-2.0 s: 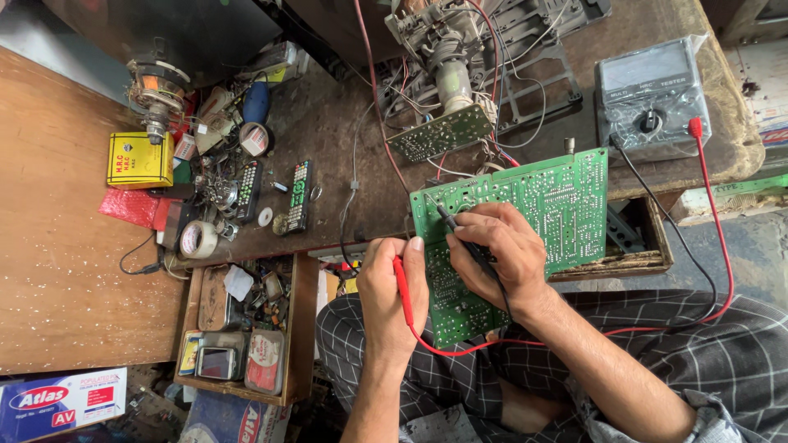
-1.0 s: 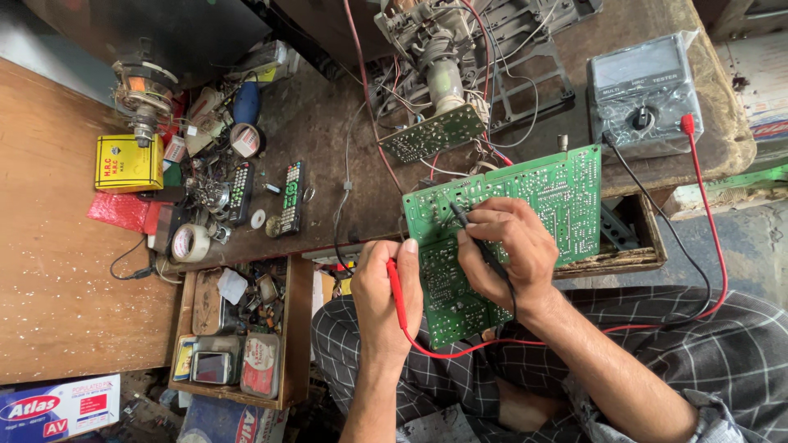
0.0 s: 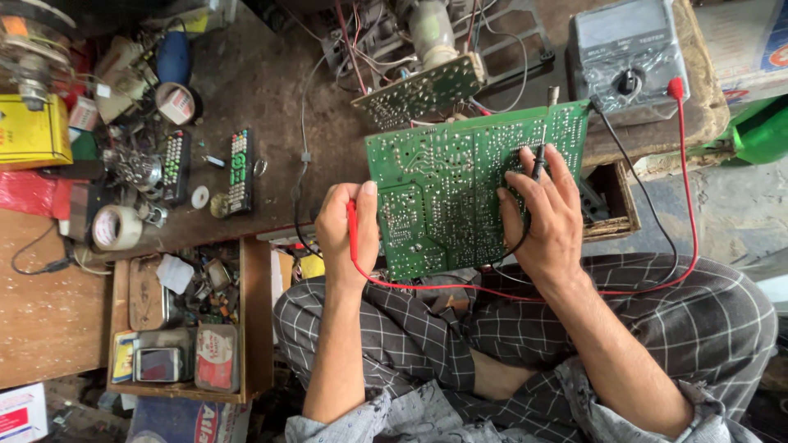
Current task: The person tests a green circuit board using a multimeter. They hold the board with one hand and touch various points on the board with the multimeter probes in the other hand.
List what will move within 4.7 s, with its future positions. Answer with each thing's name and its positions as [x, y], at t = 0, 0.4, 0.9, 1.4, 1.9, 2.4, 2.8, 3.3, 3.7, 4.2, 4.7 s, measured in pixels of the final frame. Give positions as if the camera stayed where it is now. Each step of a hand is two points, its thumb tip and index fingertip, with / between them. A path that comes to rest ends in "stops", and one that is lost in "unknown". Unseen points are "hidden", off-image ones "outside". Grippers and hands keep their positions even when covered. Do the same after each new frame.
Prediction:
green circuit board: [475, 187] [470, 187] [475, 188] [475, 188] [477, 189] [454, 168] [454, 146] [463, 145] stops
red multimeter probe: [352, 228] [327, 275] [354, 284] [370, 287] [362, 283] [344, 296] [354, 280] [356, 268] [336, 279] [327, 251] [352, 273]
black multimeter probe: [536, 172] [537, 175] [693, 113] [714, 71] [581, 196] [579, 159] [556, 144] [519, 194] stops
left hand: [367, 183]/[366, 198] [352, 236]/[342, 238] [356, 231]/[357, 222] [378, 231]/[390, 230] [368, 229]/[381, 227] [352, 236]/[370, 224] [360, 222]/[383, 215] [363, 214]/[386, 202] [335, 236]/[320, 244] [358, 244]/[339, 268] [375, 245]/[362, 228]
right hand: [505, 193]/[511, 174] [504, 194]/[511, 177] [622, 121]/[659, 105] [649, 72]/[685, 53] [513, 247]/[554, 199] [525, 201]/[550, 164] [527, 169]/[531, 148] [488, 232]/[497, 198] stops

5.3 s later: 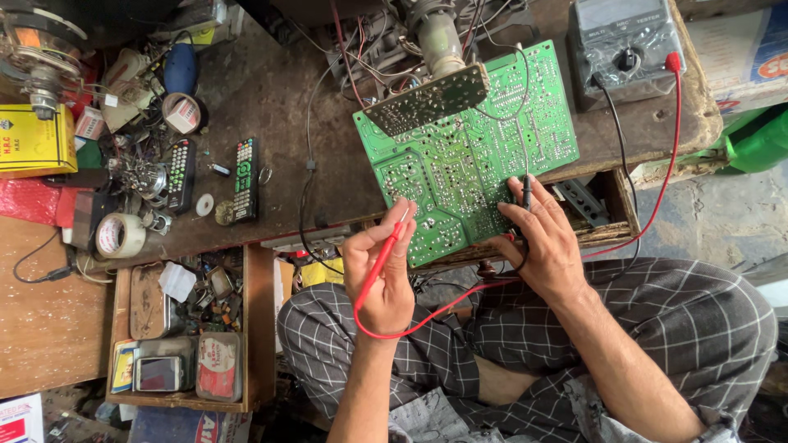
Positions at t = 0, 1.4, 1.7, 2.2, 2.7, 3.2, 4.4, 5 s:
green circuit board: [468, 153] [484, 146] stops
red multimeter probe: [382, 258] [393, 198] [399, 192] [411, 189] [415, 189] [417, 190] [418, 190] [413, 183]
black multimeter probe: [526, 199] [515, 159] [496, 177] [492, 187] [489, 186] [489, 185] [483, 193] [496, 194]
left hand: [404, 238]/[394, 227] [413, 180]/[400, 177] [420, 177]/[409, 173] [433, 176]/[419, 169] [436, 176]/[422, 169] [438, 175]/[424, 169] [438, 178]/[427, 168] [434, 169]/[421, 164]
right hand: [491, 240]/[504, 204] [519, 160]/[499, 150] [485, 172]/[491, 159] [482, 186]/[492, 180] [478, 186]/[488, 177] [477, 185]/[487, 176] [468, 199]/[477, 185] [482, 191]/[491, 183]

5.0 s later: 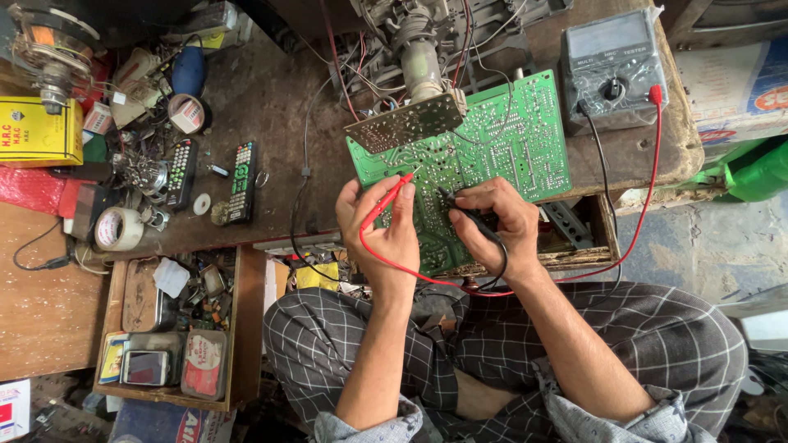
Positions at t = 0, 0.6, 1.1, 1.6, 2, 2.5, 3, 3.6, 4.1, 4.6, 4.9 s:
red multimeter probe: [387, 201] [392, 195] [394, 195] [394, 194] [395, 194] [396, 196] [379, 218] [369, 256] [355, 258] [355, 251] [355, 235]
black multimeter probe: [468, 215] [475, 209] [470, 215] [468, 214] [468, 216] [467, 216] [525, 207] [497, 271] [485, 262] [475, 255] [470, 252]
left hand: [408, 188]/[395, 182] [413, 184]/[399, 175] [416, 184]/[401, 177] [415, 184]/[402, 177] [416, 185]/[402, 178] [415, 185]/[402, 177] [397, 205]/[386, 198] [392, 247]/[383, 234] [381, 246]/[369, 233] [378, 237]/[368, 228] [373, 222]/[363, 217]
right hand: [455, 212]/[463, 204] [465, 207]/[473, 203] [458, 210]/[467, 207] [453, 211]/[464, 209] [451, 212]/[463, 212] [454, 215]/[462, 212] [517, 195]/[525, 192] [473, 245]/[499, 233] [485, 428]/[467, 409] [437, 395]/[437, 388] [457, 246]/[457, 232]

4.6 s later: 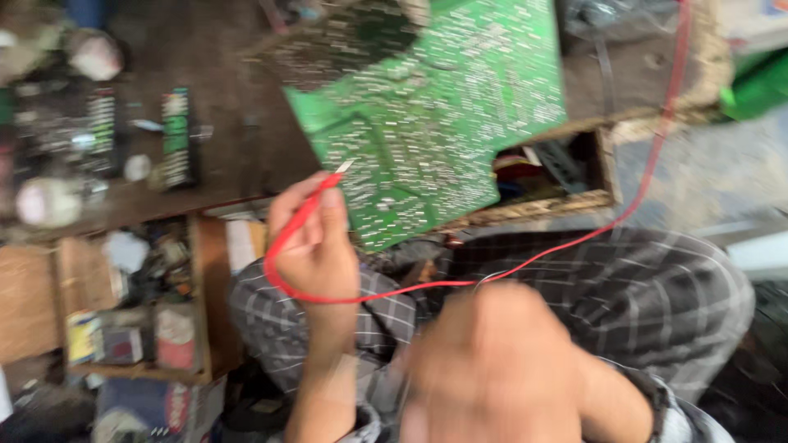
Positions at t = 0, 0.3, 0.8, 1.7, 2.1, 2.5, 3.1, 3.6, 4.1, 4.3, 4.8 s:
red multimeter probe: [304, 212] [304, 191] [298, 180] [305, 176] [305, 179] [300, 182] [302, 184] [308, 180] [308, 182] [307, 181] [293, 186]
black multimeter probe: [446, 209] [441, 204] [408, 197] [394, 187] [399, 194] [397, 200] [404, 178] [398, 176] [394, 182] [397, 183] [455, 205]
left hand: [331, 192]/[318, 181] [323, 174]/[313, 168] [319, 161]/[309, 155] [323, 160]/[317, 155] [326, 163]/[316, 158] [321, 166]/[310, 161] [325, 166]/[319, 161] [330, 164]/[322, 157] [329, 165]/[322, 160] [327, 164]/[321, 160] [312, 168]/[305, 163]
right hand: [402, 388]/[402, 380] [425, 198]/[424, 181] [396, 191]/[399, 180] [377, 183]/[379, 167] [376, 186]/[377, 170] [373, 191]/[374, 174] [384, 170]/[394, 150] [377, 171]/[382, 153] [373, 178]/[371, 158] [377, 177]/[377, 158] [436, 193]/[442, 188]

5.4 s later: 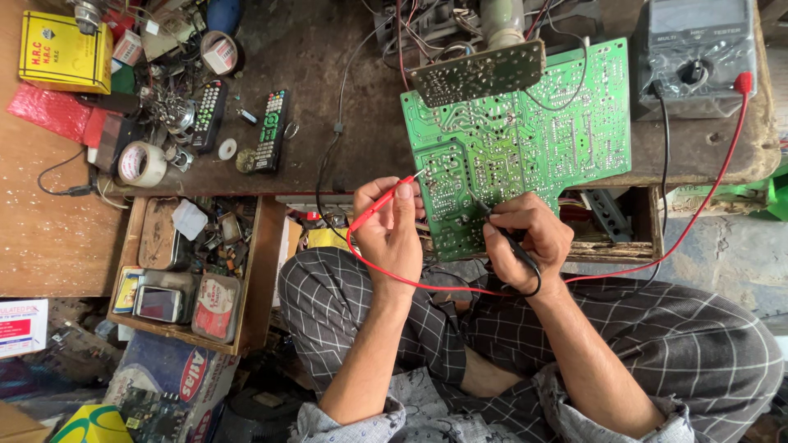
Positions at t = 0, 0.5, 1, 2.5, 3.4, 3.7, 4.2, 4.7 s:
green circuit board: [517, 141] [515, 142] [489, 151] [505, 168] stops
red multimeter probe: [382, 202] [381, 205] [361, 206] [369, 204] stops
black multimeter probe: [510, 240] [573, 207] [527, 236] [535, 226] [504, 249] [508, 241] [506, 240] [516, 253]
left hand: [405, 188]/[399, 184] [403, 191]/[398, 186] [387, 192]/[379, 186] [390, 192]/[386, 186] [386, 187]/[385, 182] [387, 189]/[385, 183] stops
right hand: [492, 222]/[499, 221] [564, 199]/[575, 195] [520, 229]/[529, 223] [530, 224]/[540, 215] [484, 237]/[489, 225] [486, 231]/[488, 222] [484, 231]/[485, 221] [490, 240]/[489, 229]

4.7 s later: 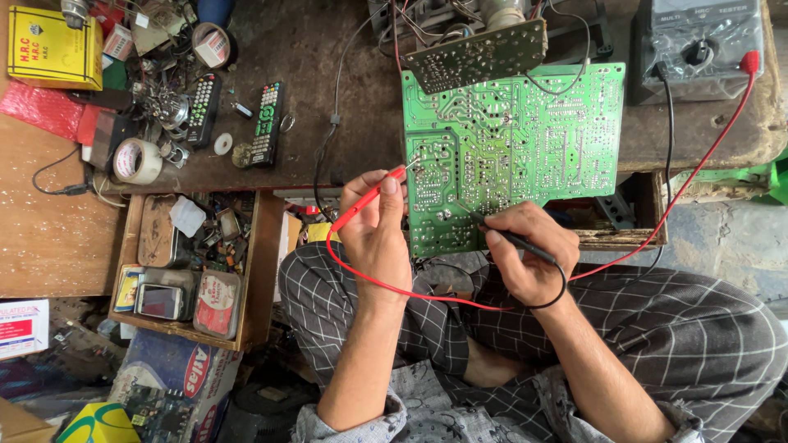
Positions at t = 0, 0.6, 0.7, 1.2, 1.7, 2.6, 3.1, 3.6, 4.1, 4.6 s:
black multimeter probe: [520, 242] [496, 240] [500, 250] [517, 260] [498, 282] [504, 269] [508, 259] [497, 282] [486, 260] [470, 233]
right hand: [494, 229]/[492, 219] [476, 233]/[479, 223] [475, 236]/[476, 227] [494, 242]/[495, 239] [473, 255]/[474, 255] [483, 244]/[484, 245] [491, 238]/[501, 238] [474, 253]/[477, 253] [471, 253]/[474, 241] [448, 262]/[455, 240]

